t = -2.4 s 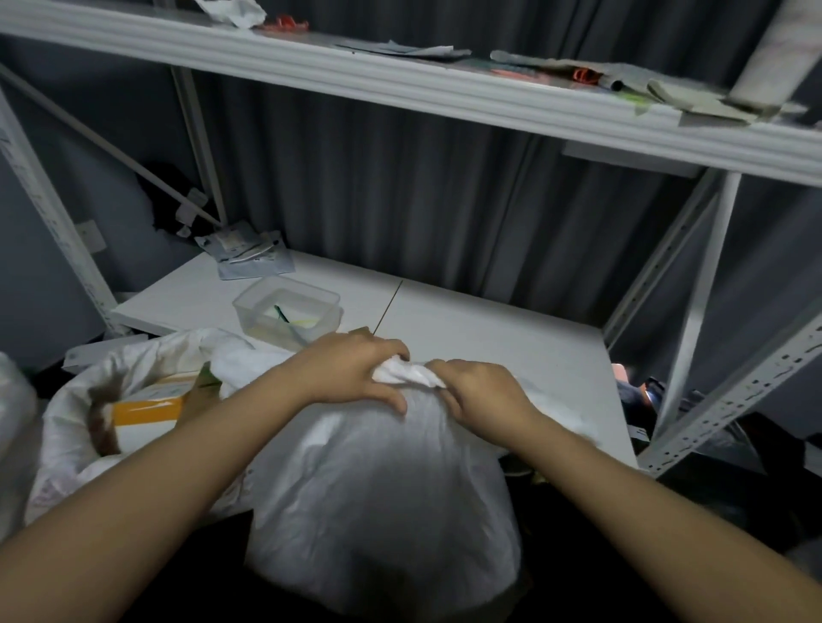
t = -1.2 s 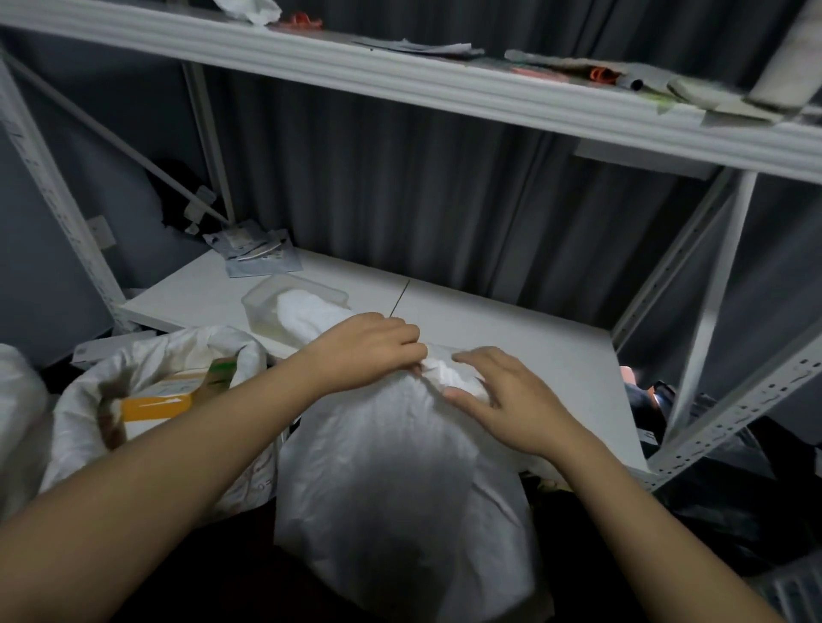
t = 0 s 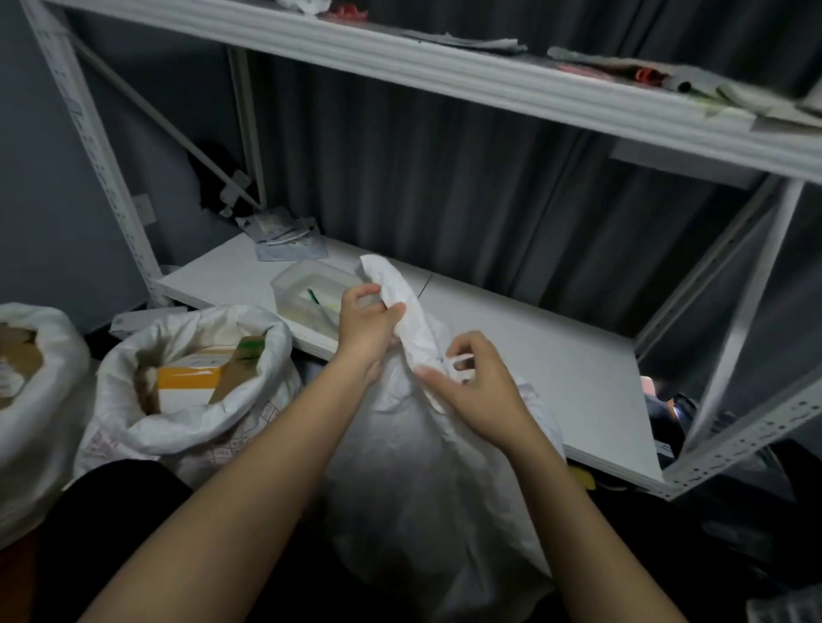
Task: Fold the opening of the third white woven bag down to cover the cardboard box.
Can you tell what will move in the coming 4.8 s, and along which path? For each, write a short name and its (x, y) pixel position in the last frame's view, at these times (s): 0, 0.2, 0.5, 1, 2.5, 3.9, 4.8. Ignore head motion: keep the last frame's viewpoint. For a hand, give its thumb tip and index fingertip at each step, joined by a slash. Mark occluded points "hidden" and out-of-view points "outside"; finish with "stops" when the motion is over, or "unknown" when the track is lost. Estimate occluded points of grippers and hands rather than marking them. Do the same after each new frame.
white woven sack of parcels: (424, 469) (414, 471) (405, 460) (402, 473) (382, 543) (450, 526) (463, 475)
left hand: (400, 307)/(381, 289) (394, 303)/(391, 301) (382, 320)/(383, 319) (353, 317)/(367, 327) (362, 345)/(338, 357) (456, 350)/(456, 358) (512, 307)/(487, 318)
right hand: (416, 369)/(442, 357) (413, 367)/(418, 361) (382, 341)/(406, 327) (389, 343)/(369, 312) (376, 418)/(386, 410) (488, 388)/(482, 392) (502, 316)/(487, 318)

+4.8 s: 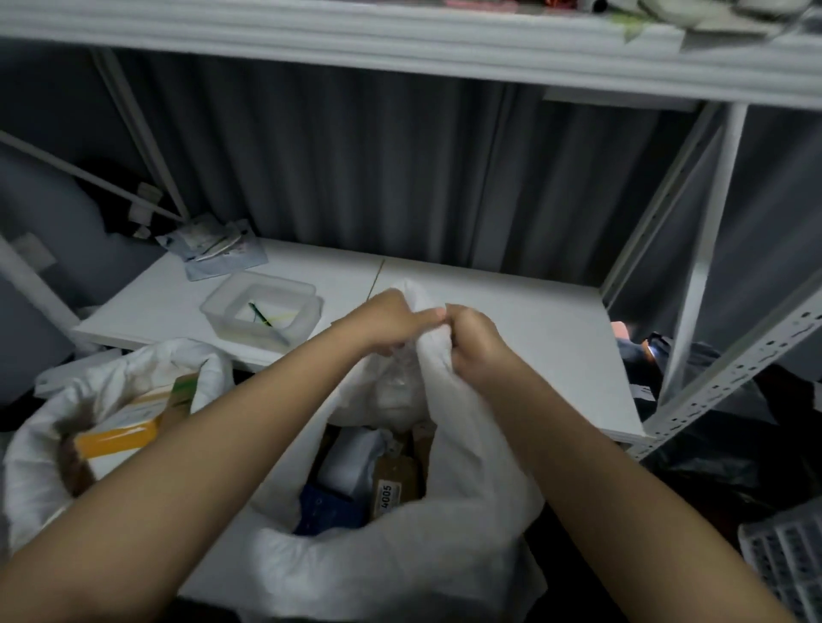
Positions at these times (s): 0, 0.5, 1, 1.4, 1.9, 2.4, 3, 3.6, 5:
white woven sack of parcels: (417, 514) (405, 518) (401, 528) (400, 537) (389, 542) (390, 504) (401, 503) (402, 505) (383, 510)
left hand: (443, 309)/(420, 324) (449, 293)/(438, 322) (452, 330)/(446, 326) (445, 344)/(442, 351) (448, 370)/(427, 379) (376, 367)/(382, 350) (443, 394)/(425, 374) (420, 447)/(422, 413) (310, 459)/(256, 460)
right hand: (436, 319)/(423, 321) (460, 331)/(451, 321) (454, 376)/(454, 347) (475, 345)/(466, 349) (439, 358)/(474, 287) (453, 363)/(456, 348) (458, 379)/(448, 369) (435, 442)/(425, 420) (431, 460)/(422, 448)

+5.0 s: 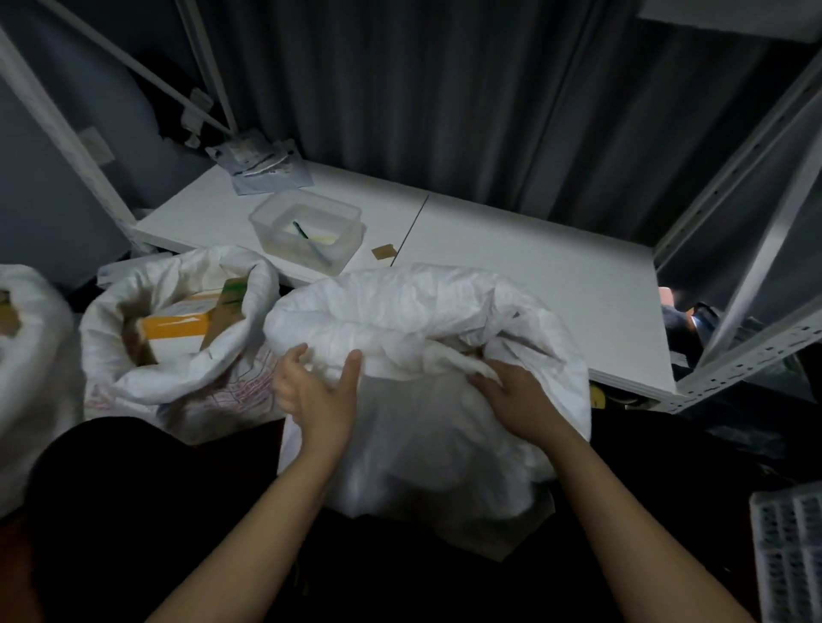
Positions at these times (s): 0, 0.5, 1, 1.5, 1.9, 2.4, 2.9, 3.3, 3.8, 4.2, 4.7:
white woven sack of parcels: (424, 405) (433, 423) (423, 433) (409, 435) (414, 396) (410, 380) (399, 448) (397, 458) (393, 459) (398, 448) (429, 428)
left hand: (361, 348)/(309, 345) (378, 328)/(367, 304) (368, 350)/(362, 350) (337, 351)/(353, 353) (325, 329)/(344, 333) (288, 295)/(301, 309) (317, 326)/(306, 330) (296, 298)/(299, 325) (362, 309)/(348, 309) (394, 308)/(393, 313) (419, 292)/(409, 313)
right hand: (474, 367)/(464, 358) (413, 342)/(435, 336) (377, 353)/(400, 345) (339, 357)/(362, 351) (314, 360)/(336, 357) (305, 355)/(298, 343) (330, 348)/(328, 329) (346, 350)/(348, 329) (398, 358)/(404, 364) (403, 314)/(408, 327) (445, 317)/(442, 316)

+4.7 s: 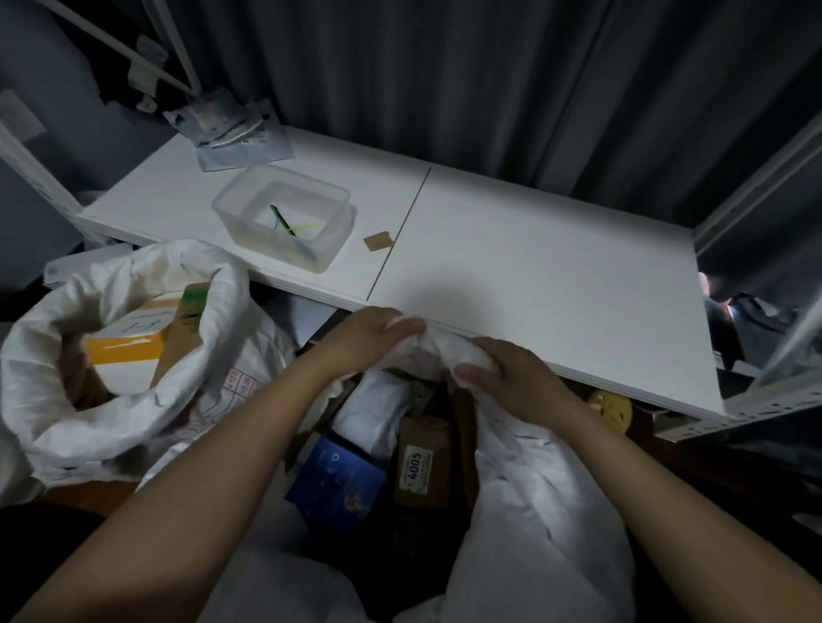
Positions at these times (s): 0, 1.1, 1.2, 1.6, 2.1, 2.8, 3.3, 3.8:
white woven sack of parcels: (437, 507) (505, 479) (497, 479) (507, 536) (496, 529) (495, 529) (519, 524) (536, 539)
left hand: (421, 318)/(409, 342) (482, 249)/(469, 229) (509, 274)/(490, 297) (610, 318)/(595, 342) (639, 366)/(607, 372) (636, 337)/(635, 292) (703, 336)/(668, 323) (723, 338)/(700, 330)
right hand: (456, 356)/(452, 350) (554, 323)/(541, 342) (569, 336)/(558, 347) (621, 335)/(634, 334) (648, 397)/(635, 396) (647, 457)/(638, 413) (734, 416)/(721, 371) (757, 398)/(727, 371)

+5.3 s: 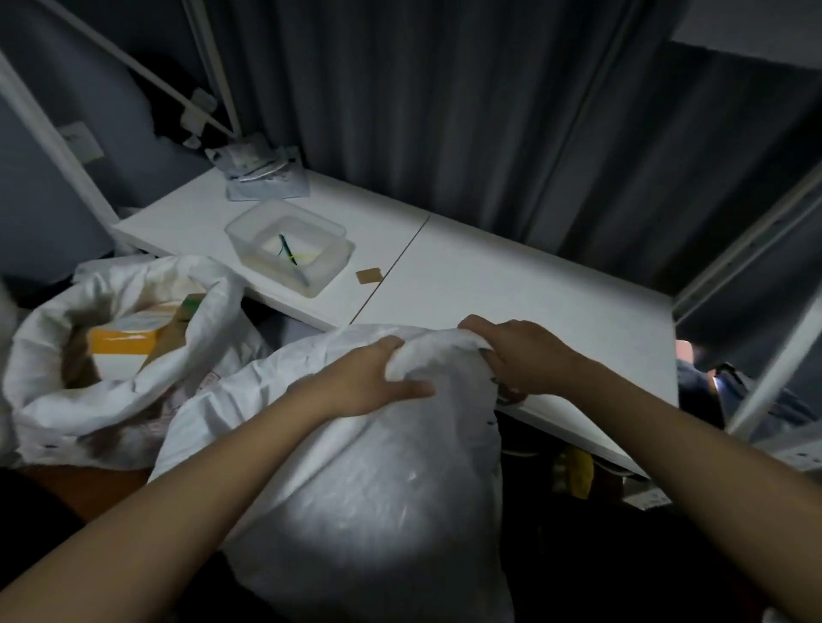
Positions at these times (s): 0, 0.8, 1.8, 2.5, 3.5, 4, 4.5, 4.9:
white woven sack of parcels: (366, 475) (391, 516) (400, 535) (422, 548) (407, 545) (387, 542) (376, 528) (385, 538)
left hand: (435, 384)/(417, 351) (440, 454)/(414, 420) (449, 502)/(429, 462) (579, 359)/(559, 355) (533, 372)/(501, 396) (468, 393)/(448, 401) (433, 359)/(409, 373) (406, 276)/(400, 339)
right hand: (470, 345)/(457, 330) (441, 426)/(424, 403) (537, 403)/(523, 405) (562, 419)/(527, 423) (528, 416)/(519, 431) (511, 422)/(503, 438) (451, 401)/(462, 395) (415, 374)/(414, 354)

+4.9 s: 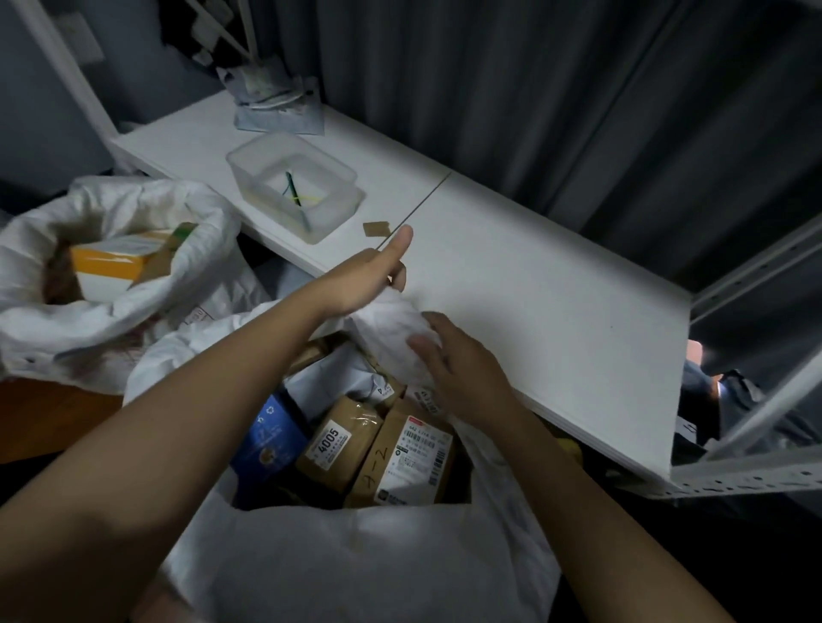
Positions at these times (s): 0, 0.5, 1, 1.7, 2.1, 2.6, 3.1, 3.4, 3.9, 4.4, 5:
white woven sack of parcels: (353, 501) (365, 481) (367, 470) (361, 476) (334, 470) (305, 444) (296, 454) (303, 461) (311, 464) (357, 454) (377, 508)
left hand: (412, 225)/(396, 296) (406, 292)/(371, 329) (312, 292)/(286, 290) (236, 288)/(233, 319) (206, 313)/(219, 302) (178, 325)/(154, 315) (196, 336)/(171, 361) (207, 336)/(201, 360) (242, 340)/(231, 353) (263, 318)/(248, 330) (297, 358)/(297, 356)
right hand: (408, 335)/(410, 314) (451, 320)/(449, 335) (427, 304)/(418, 314) (446, 322)/(451, 340) (331, 300)/(311, 227) (281, 323)/(291, 311) (204, 313)/(237, 325) (214, 308)/(224, 323) (221, 300)/(239, 318) (188, 442)/(224, 400) (325, 395)/(321, 355)

